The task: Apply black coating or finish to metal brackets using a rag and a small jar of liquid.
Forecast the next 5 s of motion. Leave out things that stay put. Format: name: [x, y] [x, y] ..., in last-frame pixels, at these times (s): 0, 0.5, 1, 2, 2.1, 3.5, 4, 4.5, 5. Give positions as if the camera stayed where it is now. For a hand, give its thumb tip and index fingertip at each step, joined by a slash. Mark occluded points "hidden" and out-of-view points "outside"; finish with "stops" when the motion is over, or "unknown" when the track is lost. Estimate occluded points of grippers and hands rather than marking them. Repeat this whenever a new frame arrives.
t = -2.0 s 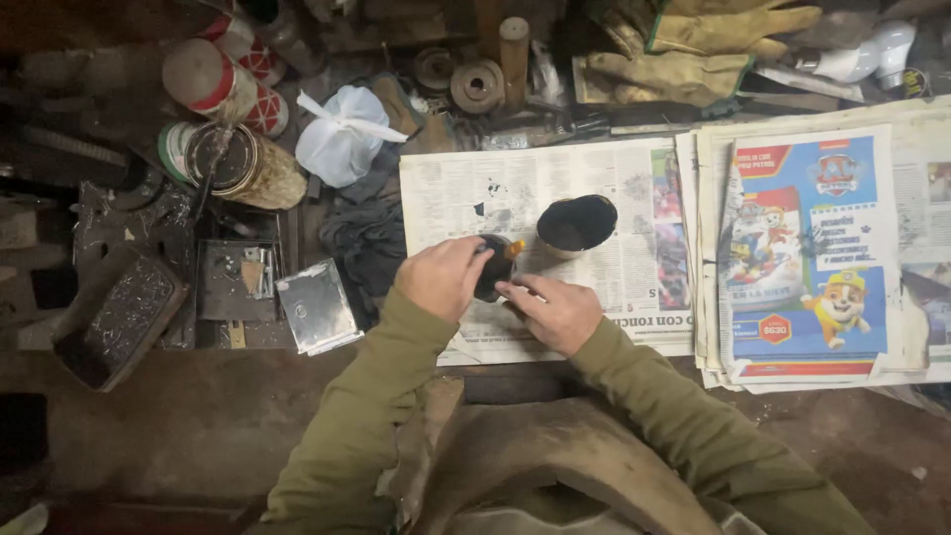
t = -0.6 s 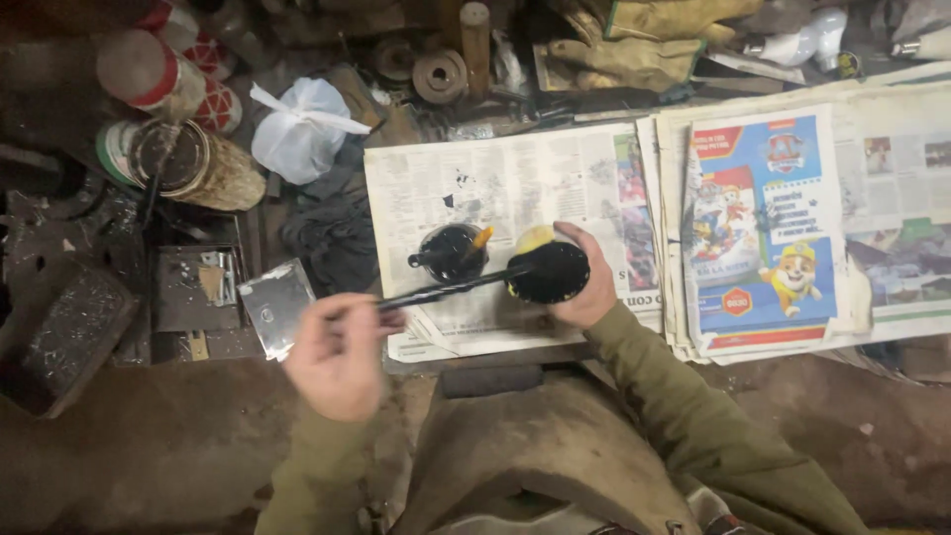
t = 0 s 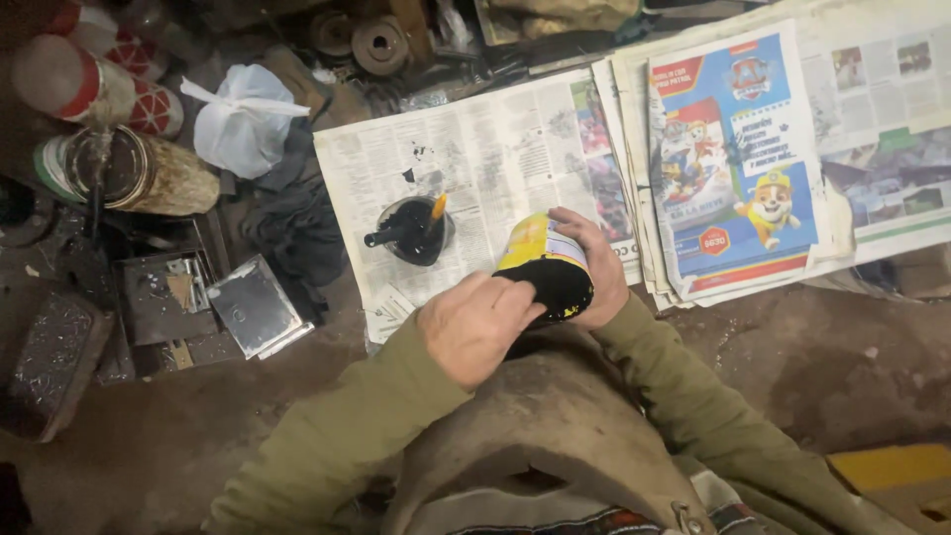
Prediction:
yellow can with black interior: [545, 270] [548, 274] [547, 277] [524, 323] [528, 317] [526, 200] [504, 207] [475, 232] hidden
left hand: [538, 317]/[525, 304] [539, 318]/[538, 295] [533, 317]/[531, 287] [514, 352]/[509, 333] [514, 348]/[505, 338] [478, 309]/[471, 243] [313, 362]/[404, 289] [302, 440]/[347, 422] outside/[173, 533]
right hand: [533, 289]/[559, 228] [528, 294]/[557, 220] [531, 301]/[555, 224] [515, 333]/[539, 258] [516, 332]/[537, 254] [515, 230]/[529, 173] [510, 235]/[523, 181] [395, 392]/[419, 387] [143, 526]/[129, 518]

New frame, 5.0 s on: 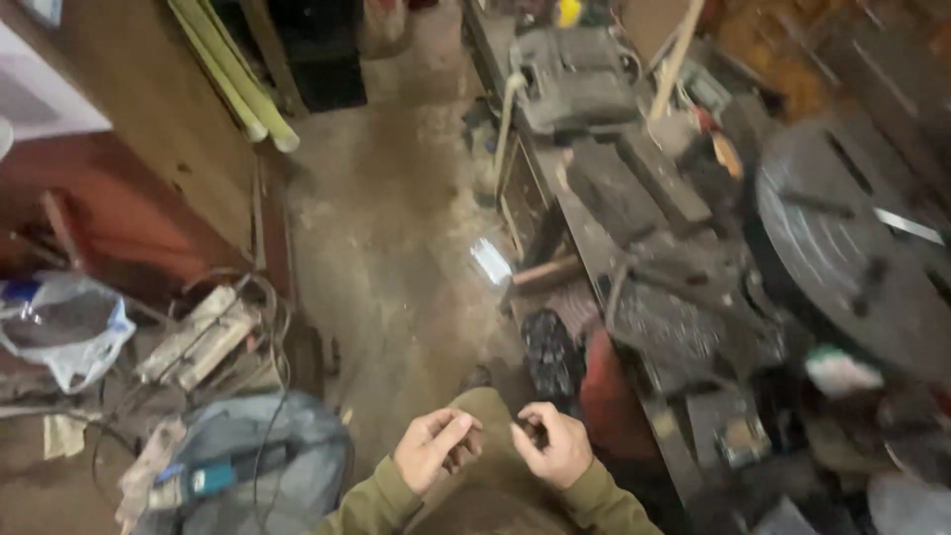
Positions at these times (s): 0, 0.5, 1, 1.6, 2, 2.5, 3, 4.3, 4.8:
dark stained plastic bottle: hidden outside outside outside outside outside outside [455, 454] outside
small black bottle cap: hidden hidden outside outside outside hidden hidden [436, 493] outside
left hand: [464, 419]/[476, 431] [397, 233]/[406, 241] [388, 72]/[380, 71] outside outside outside outside [417, 419]/[460, 481] outside
right hand: [512, 427]/[525, 416] [479, 199]/[496, 210] [457, 54]/[469, 43] outside outside outside outside [391, 480]/[430, 493] outside

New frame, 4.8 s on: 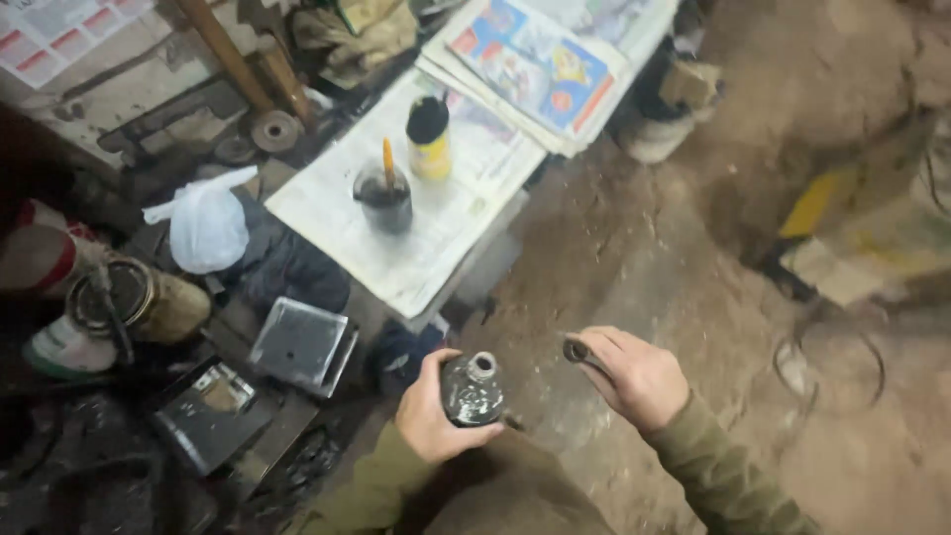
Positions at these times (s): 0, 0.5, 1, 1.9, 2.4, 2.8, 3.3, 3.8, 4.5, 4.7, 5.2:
yellow can with black interior: [429, 140] [429, 140] [429, 140] [429, 140] [429, 140] [429, 140] [429, 140] [429, 140] [431, 154] [431, 166] [521, 148]
dark stained plastic bottle: [471, 391] [455, 209] [455, 160] [446, 157] [446, 162] [444, 164] [480, 143] [491, 161] [346, 171] stops
small black bottle cap: [575, 351] [501, 141] [460, 111] [458, 115] [456, 113] [455, 114] hidden hidden hidden hidden hidden
left hand: [498, 426]/[456, 349] [485, 223]/[425, 190] [485, 162]/[425, 162] [476, 142]/[421, 152] [476, 145]/[419, 152] [474, 142]/[423, 150] [507, 149]/[448, 123] [513, 150]/[461, 104] [373, 162]/[304, 137] [390, 131]/[331, 90] [519, 136]/[511, 131]
right hand: [581, 363]/[575, 337] [509, 167]/[499, 149] [470, 132]/[459, 123] [465, 131]/[455, 124] [463, 129]/[454, 123] [463, 130]/[453, 123] [486, 86]/[461, 83] [491, 128]/[506, 105] [448, 198]/[420, 137] [447, 199]/[421, 164] [522, 179]/[506, 130]

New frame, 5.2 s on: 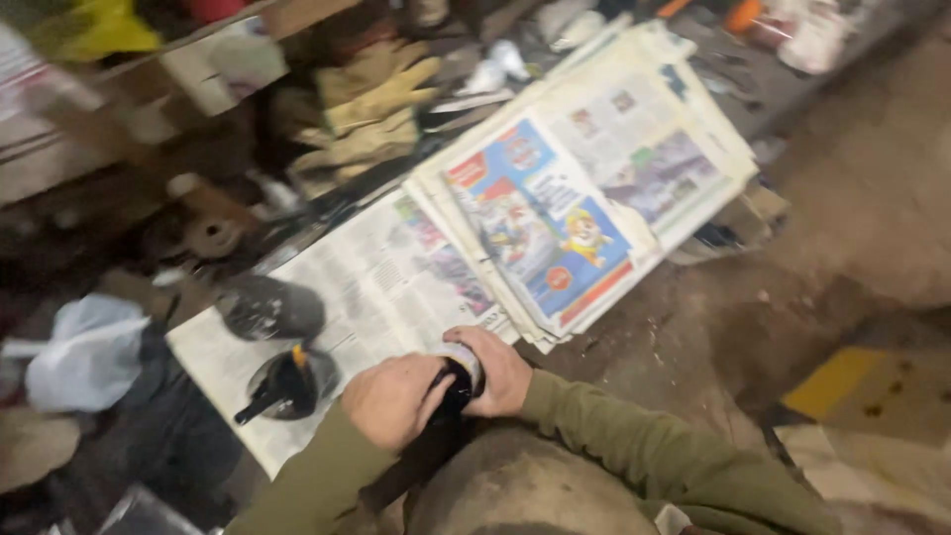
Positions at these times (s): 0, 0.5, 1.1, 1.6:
yellow can with black interior: [455, 377] [537, 385] [647, 393] [667, 384]
left hand: [445, 383]/[439, 371] [535, 410]/[536, 394] [674, 419]/[675, 399] [683, 410]/[685, 394]
right hand: [456, 389]/[453, 332] [536, 411]/[537, 338] [620, 400]/[640, 343] [666, 379]/[673, 345]

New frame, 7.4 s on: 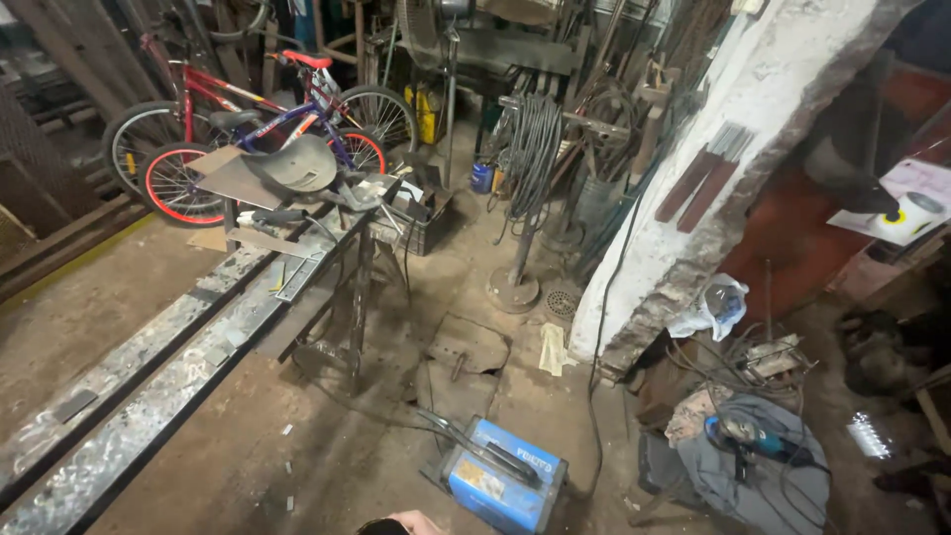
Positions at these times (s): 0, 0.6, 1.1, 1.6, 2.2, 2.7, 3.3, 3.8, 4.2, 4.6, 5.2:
yellow can with black interior: hidden [379, 499] [409, 489] [402, 484] [391, 498] [397, 495] [392, 495] [389, 492] [392, 497] [393, 506] [392, 506]

